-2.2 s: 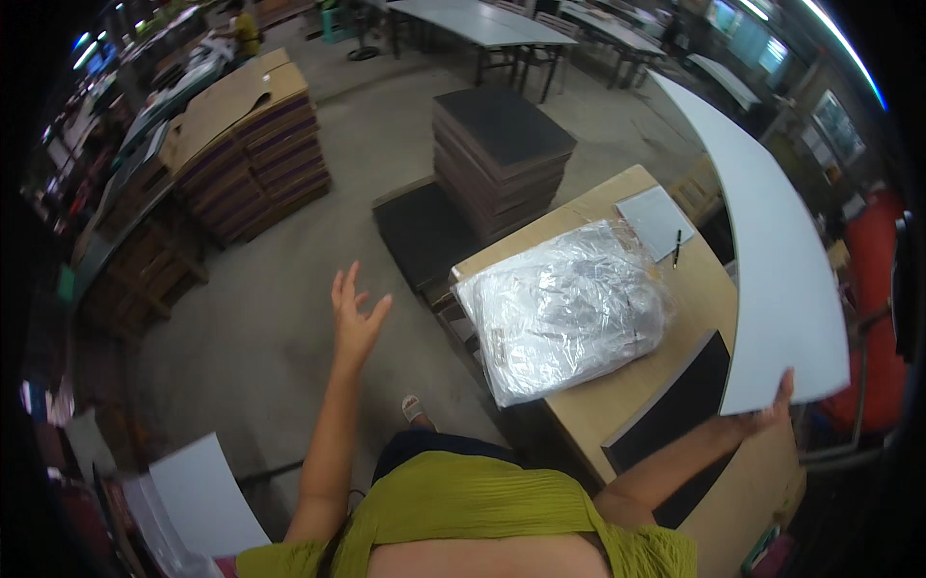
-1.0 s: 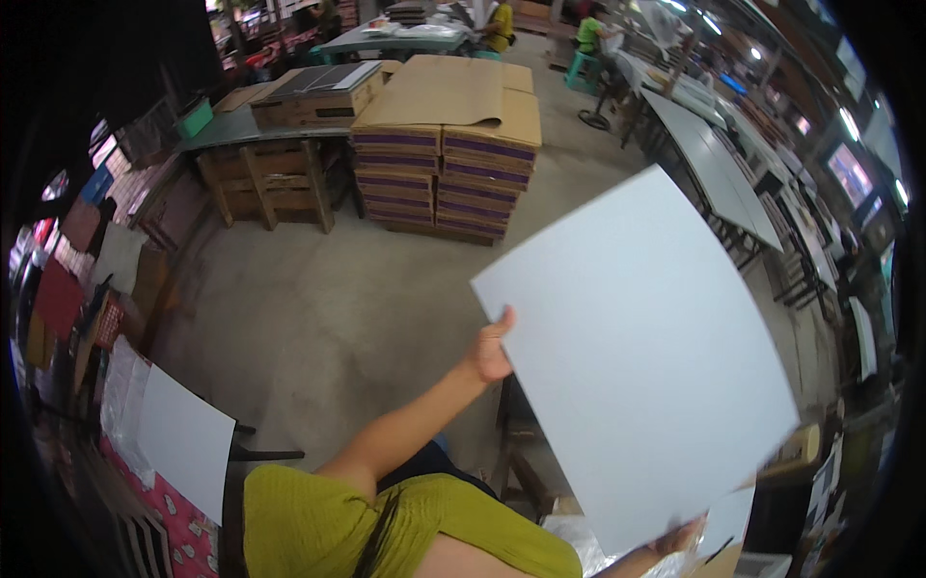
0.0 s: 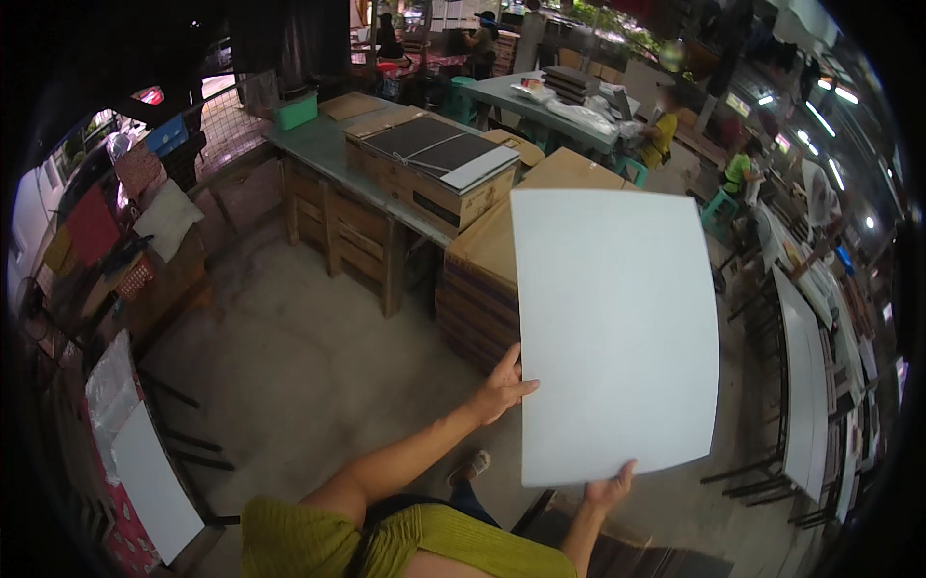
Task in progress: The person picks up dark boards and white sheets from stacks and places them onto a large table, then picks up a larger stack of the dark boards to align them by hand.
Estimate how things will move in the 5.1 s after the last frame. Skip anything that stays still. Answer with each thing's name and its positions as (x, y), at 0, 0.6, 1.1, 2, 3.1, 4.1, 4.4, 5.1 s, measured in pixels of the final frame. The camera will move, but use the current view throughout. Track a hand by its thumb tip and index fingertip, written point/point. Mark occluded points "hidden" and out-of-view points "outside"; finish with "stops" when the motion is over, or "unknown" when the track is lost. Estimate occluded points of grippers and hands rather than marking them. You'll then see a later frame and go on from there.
bundle of white sheets with dark backing: (615, 332) (534, 260) (540, 257) (536, 247) (541, 228) (542, 227) (542, 240) (556, 247)
left hand: (539, 383)/(540, 346) (474, 270)/(471, 264) (483, 256)/(478, 257) (458, 257)/(458, 251) (471, 225)/(472, 225) (480, 216)/(489, 216) (482, 244)/(478, 245) (490, 282)/(486, 293)
right hand: (632, 460)/(629, 440) (575, 327)/(590, 323) (571, 327)/(587, 334) (555, 326)/(568, 324) (595, 305)/(589, 306) (577, 301)/(589, 310) (570, 309)/(582, 316) (659, 217)/(664, 203)

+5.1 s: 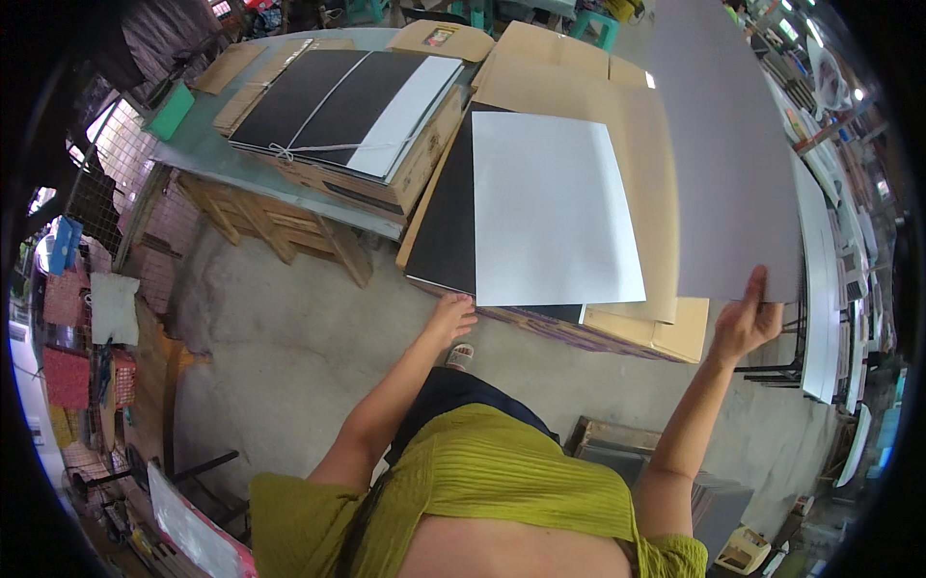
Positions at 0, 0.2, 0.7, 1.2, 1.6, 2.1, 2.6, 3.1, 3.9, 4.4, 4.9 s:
bundle of white sheets with dark backing: (550, 210) (539, 209) (553, 204) (509, 203) (566, 254) (657, 449) (611, 554) (724, 560) (710, 533) stops
black board with gray back: (731, 159) (643, 154) (550, 207) (507, 207) (560, 254) (653, 450) (607, 554) (723, 559) (709, 532) stops
thick stack of dark boards: (716, 517) (716, 517) (716, 517) (716, 517) (716, 517) (716, 517) (716, 517) (711, 523) (702, 533) stops
left hand: (470, 295)/(469, 299) (465, 287)/(475, 294) (486, 265)/(483, 268) (409, 256)/(396, 243) (491, 325)/(499, 324) (551, 281)/(568, 303) (630, 496)/(639, 484) (743, 509)/(751, 502) (722, 488)/(717, 475) (721, 488)/(715, 473) (712, 502)/(702, 484)
right hand: (755, 270)/(768, 246) (642, 257)/(631, 231) (503, 319)/(494, 286) (557, 281)/(584, 271) (561, 316)/(560, 315) (636, 548)/(647, 530) outside outside outside stops

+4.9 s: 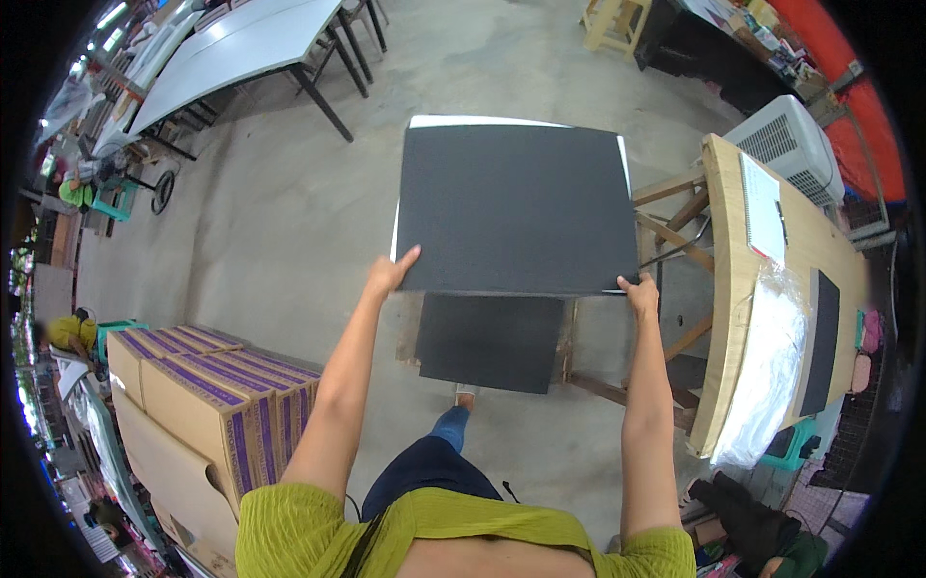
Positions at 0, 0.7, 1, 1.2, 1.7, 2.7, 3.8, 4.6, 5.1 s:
bundle of white sheets with dark backing: (515, 205) (502, 279) (535, 330) (640, 381) (783, 499) (849, 405) hidden hidden hidden
black board with gray back: (515, 210) (496, 290) (528, 341) (628, 394) (746, 527) (839, 424) (854, 391) hidden hidden
thick stack of dark boards: (515, 217) (490, 295) (516, 337) (617, 377) (788, 483) (850, 384) (843, 370) (865, 398) (865, 399)
left hand: (421, 249)/(399, 269) (383, 269)/(395, 283) (383, 311)/(391, 313) (462, 325)/(459, 307) (752, 518)/(752, 461) (834, 446)/(827, 411) (856, 469)/(854, 425) (879, 413)/(880, 395) (878, 414)/(879, 394)
right hand: (618, 279)/(640, 275) (594, 304)/(594, 319) (633, 378)/(625, 378) (695, 475)/(682, 460) (729, 577)/(730, 552) (856, 432)/(856, 411) (868, 312)/(858, 283) (865, 422)/(881, 405) (864, 421)/(881, 406)

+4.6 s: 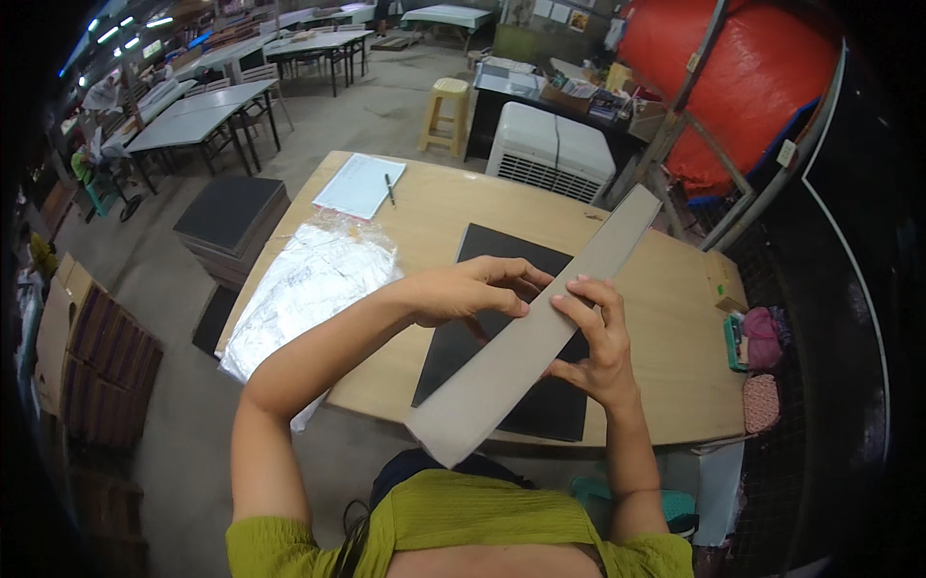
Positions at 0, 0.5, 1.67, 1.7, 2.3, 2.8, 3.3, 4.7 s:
left hand: (525, 311)/(548, 285) (536, 319)/(549, 285) (536, 317)/(551, 287) (536, 317)/(551, 286) (530, 316)/(549, 287) (522, 309)/(549, 279) (522, 312)/(526, 310) (535, 331)/(523, 326)

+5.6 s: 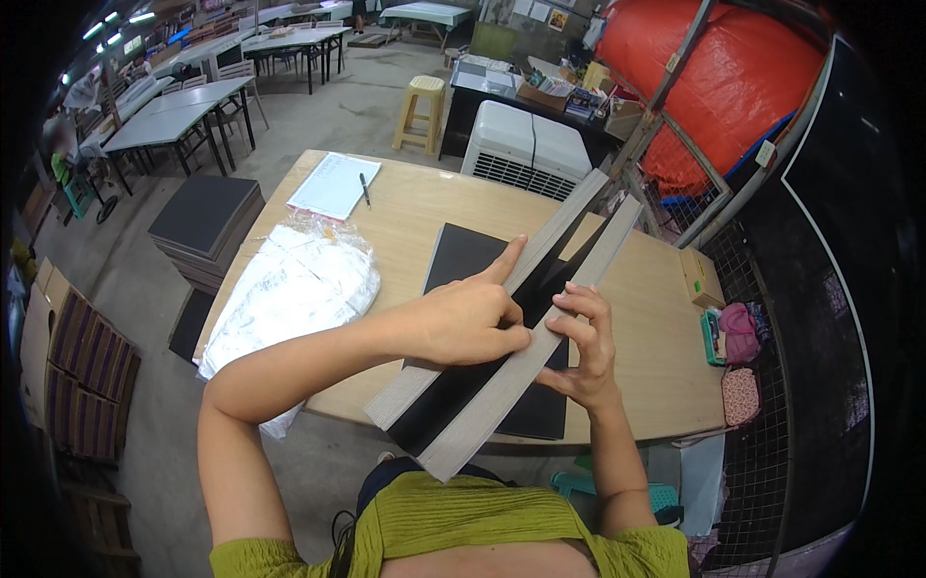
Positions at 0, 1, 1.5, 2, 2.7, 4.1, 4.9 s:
bundle of white sheets with dark backing: hidden hidden hidden hidden hidden (662, 388) (643, 385)
black board with gray back: hidden hidden hidden hidden hidden (662, 393) (643, 386)
thick stack of dark boards: (499, 321) (490, 309) (490, 308) (492, 308) (496, 311) (538, 310) (485, 279)
left hand: (518, 334)/(514, 334) (517, 330)/(514, 326) (523, 339)/(502, 337) (525, 340)/(504, 340) (515, 342)/(509, 333) (531, 332)/(470, 274) (587, 240)/(543, 177)
right hand: (516, 384)/(551, 321) (511, 381)/(548, 320) (509, 381)/(546, 322) (512, 384)/(550, 323) (520, 384)/(562, 330) (736, 347)/(738, 367) (507, 352)/(454, 350)

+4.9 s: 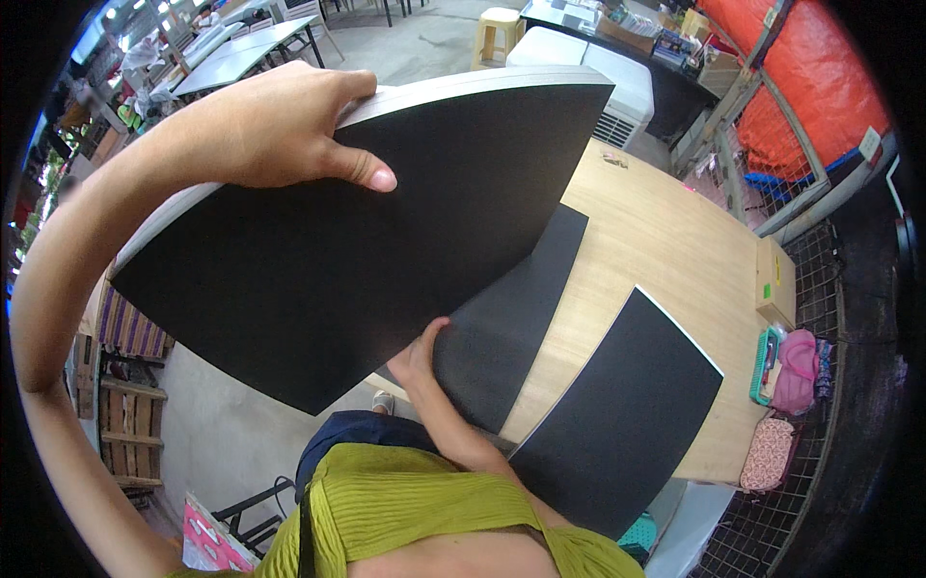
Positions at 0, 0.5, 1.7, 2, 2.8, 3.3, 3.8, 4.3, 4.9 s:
bundle of white sheets with dark backing: (622, 412) (622, 412) (621, 420) (504, 453) (181, 256) (148, 221) (178, 205) (200, 144) (223, 146)
black board with gray back: (622, 415) (622, 415) (621, 423) (503, 453) (181, 257) (148, 221) (178, 205) (199, 145) (222, 147)
thick stack of dark boards: (369, 231) (474, 244) (487, 250) stops
left hand: (385, 189)/(351, 102) (393, 224)/(380, 206) (399, 268)/(398, 265) (351, 291)/(357, 280) (186, 341)/(198, 330) (166, 270)/(184, 273) (166, 226)/(177, 231) (206, 154)/(217, 159) (206, 170)/(208, 171)
right hand: (450, 317)/(397, 304) (599, 262)/(612, 274) (641, 494)/(645, 500) (607, 524)/(600, 503) unknown

